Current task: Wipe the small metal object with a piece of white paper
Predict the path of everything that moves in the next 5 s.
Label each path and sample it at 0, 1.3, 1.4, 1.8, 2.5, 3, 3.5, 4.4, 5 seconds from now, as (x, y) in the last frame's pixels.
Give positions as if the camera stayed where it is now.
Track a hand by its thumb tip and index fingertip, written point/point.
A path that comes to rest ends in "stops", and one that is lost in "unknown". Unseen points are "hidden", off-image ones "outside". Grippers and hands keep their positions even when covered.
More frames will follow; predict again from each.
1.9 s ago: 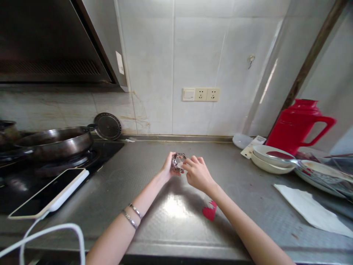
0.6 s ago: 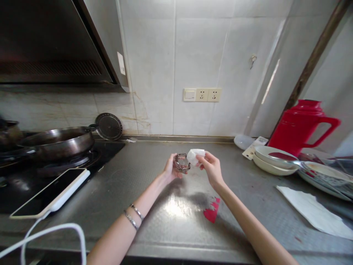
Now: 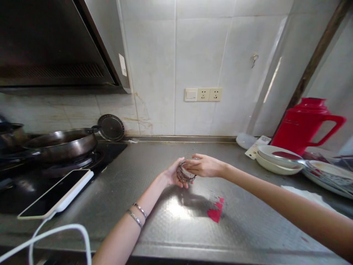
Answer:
small shiny faceted cup: (185, 172) (184, 162) (184, 161) (185, 163) (184, 164) (184, 164) (183, 164) (188, 169) (190, 171)
folded white paper: (188, 172) (188, 168) (190, 165) (193, 154) (194, 158) (195, 156) (192, 159) (200, 163) (194, 165)
left hand: (184, 158)/(194, 176) (178, 152)/(188, 157) (178, 152)/(187, 157) (178, 153)/(188, 157) (178, 154)/(188, 158) (179, 154)/(189, 159) (178, 154)/(188, 158) (185, 156)/(195, 165) (188, 158)/(198, 170)
right hand: (192, 171)/(188, 174) (191, 170)/(187, 171) (190, 168)/(189, 169) (192, 157)/(194, 158) (194, 163)/(194, 151) (198, 157)/(196, 159) (194, 164)/(193, 165) (198, 162)/(192, 160) (197, 166)/(189, 161)

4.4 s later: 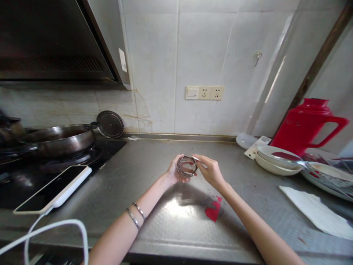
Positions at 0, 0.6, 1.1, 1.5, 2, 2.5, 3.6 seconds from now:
small shiny faceted cup: (186, 167) (189, 170) (186, 169) (184, 166) (180, 162) (179, 162) hidden
folded white paper: (200, 162) (193, 163) (191, 165) (192, 165) (189, 165) (192, 166) (180, 171)
left hand: (184, 154)/(194, 164) (187, 157)/(197, 169) (185, 157)/(194, 170) (182, 155)/(192, 163) (175, 154)/(183, 158) (172, 155)/(182, 158) unknown
right hand: (197, 161)/(191, 158) (196, 165)/(188, 160) (198, 166)/(187, 163) (198, 166)/(187, 162) (195, 168)/(185, 161) (193, 166)/(185, 162) (187, 174)/(177, 167)

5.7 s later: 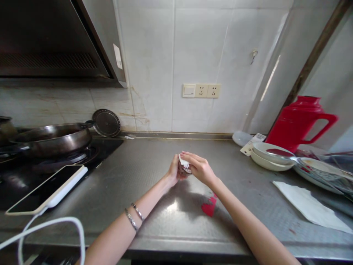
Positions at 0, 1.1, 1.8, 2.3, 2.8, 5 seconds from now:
small shiny faceted cup: (184, 168) (180, 160) (177, 160) (179, 159) (185, 160) hidden
folded white paper: (184, 161) (189, 160) (184, 165) (176, 171) (179, 169) (179, 169)
left hand: (180, 153)/(188, 162) (174, 153)/(184, 156) (170, 154)/(179, 155) (172, 153)/(180, 156) (177, 154)/(187, 159) unknown
right hand: (192, 162)/(179, 158) (197, 163)/(185, 157) (191, 168)/(180, 162) (185, 173)/(172, 168) (187, 171)/(176, 164) (188, 172)/(176, 165)

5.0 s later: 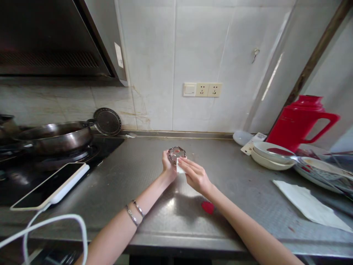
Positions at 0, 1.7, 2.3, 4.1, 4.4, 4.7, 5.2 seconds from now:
small shiny faceted cup: hidden (187, 168) (180, 158) hidden (185, 163) (178, 158) (181, 157)
folded white paper: (180, 167) (186, 163) (191, 158) (182, 167) (190, 159) (186, 162) (179, 167)
right hand: (189, 170)/(177, 163) (193, 163)/(182, 159) (198, 159)/(187, 155) (188, 168)/(177, 162) (200, 161)/(188, 154) (194, 165)/(182, 159) (187, 170)/(175, 163)

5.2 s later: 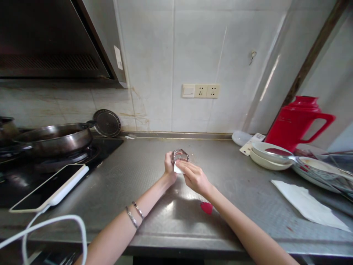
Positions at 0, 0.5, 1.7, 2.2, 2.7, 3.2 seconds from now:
small shiny faceted cup: (180, 158) hidden (181, 160) (183, 159) (187, 158) (184, 158)
folded white paper: (178, 168) (191, 160) (191, 154) (193, 152) stops
right hand: (186, 171)/(174, 164) (194, 163)/(186, 158) (186, 162)/(182, 156) (188, 159)/(186, 155) (189, 159)/(189, 153) (191, 154)/(189, 157)

